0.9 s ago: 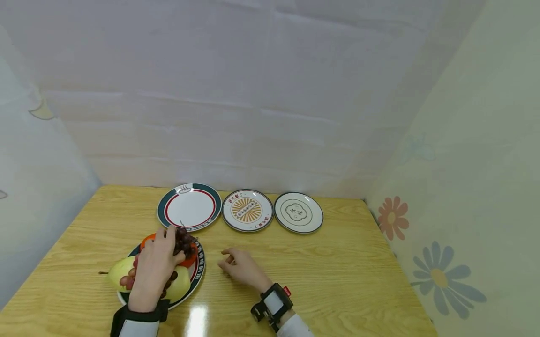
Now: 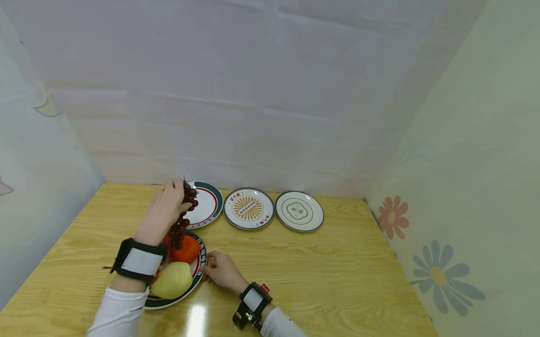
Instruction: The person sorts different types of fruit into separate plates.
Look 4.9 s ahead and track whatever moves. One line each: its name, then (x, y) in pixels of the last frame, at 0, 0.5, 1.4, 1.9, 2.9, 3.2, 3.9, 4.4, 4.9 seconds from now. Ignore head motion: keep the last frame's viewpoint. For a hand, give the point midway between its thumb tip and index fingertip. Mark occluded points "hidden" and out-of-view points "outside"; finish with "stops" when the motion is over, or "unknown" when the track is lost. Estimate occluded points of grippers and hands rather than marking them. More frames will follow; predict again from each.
dark purple grape bunch: (183, 213) (186, 202) (181, 205) (174, 201) stops
light red grape bunch: (151, 257) (151, 257) (151, 257) (151, 257) (160, 263) (163, 258) (199, 193) (201, 201) (202, 205)
left hand: (189, 197) (193, 183) (189, 190) (173, 215) (167, 254) (172, 242) (211, 185) (208, 195) (209, 201)

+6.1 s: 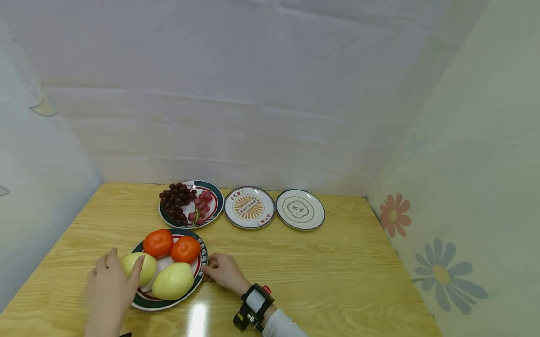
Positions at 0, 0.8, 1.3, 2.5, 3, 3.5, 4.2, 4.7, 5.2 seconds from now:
orange persimmon: (186, 250) (186, 250) (186, 250) (247, 204) (256, 206) stops
orange persimmon: (159, 243) (159, 243) (159, 243) (159, 243) (159, 243) (159, 243) (156, 247) (168, 241) (231, 202)
left hand: (134, 255) (139, 276) (128, 276) stops
right hand: (206, 267) (206, 267) (205, 251) (249, 205) (262, 206) (229, 206) (156, 249) (167, 243) (229, 203)

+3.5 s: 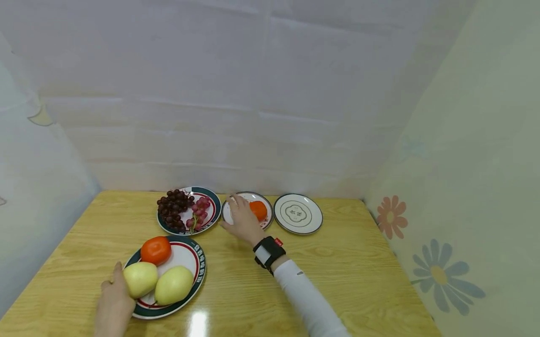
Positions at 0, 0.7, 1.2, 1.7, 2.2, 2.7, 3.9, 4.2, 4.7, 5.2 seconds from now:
orange persimmon: (156, 251) (154, 253) (166, 246) (228, 206) (234, 212) stops
yellow pear: (174, 286) (174, 286) (174, 286) (174, 286) (174, 286) (174, 286) (210, 236) (274, 208) (303, 210) (301, 209)
right hand: (227, 210) (154, 255) (165, 249) (226, 208) (235, 212) (181, 246) (210, 241) (272, 210) (306, 209) (299, 205)

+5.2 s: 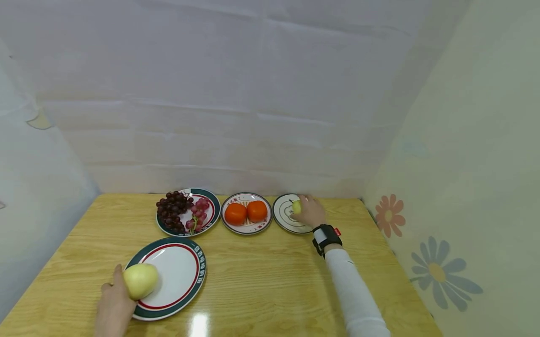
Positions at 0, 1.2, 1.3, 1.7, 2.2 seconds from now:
yellow pear: (140, 281) (139, 281) (139, 281) (156, 262) hidden
right hand: (298, 205) (138, 288) (138, 288) (162, 266) unknown

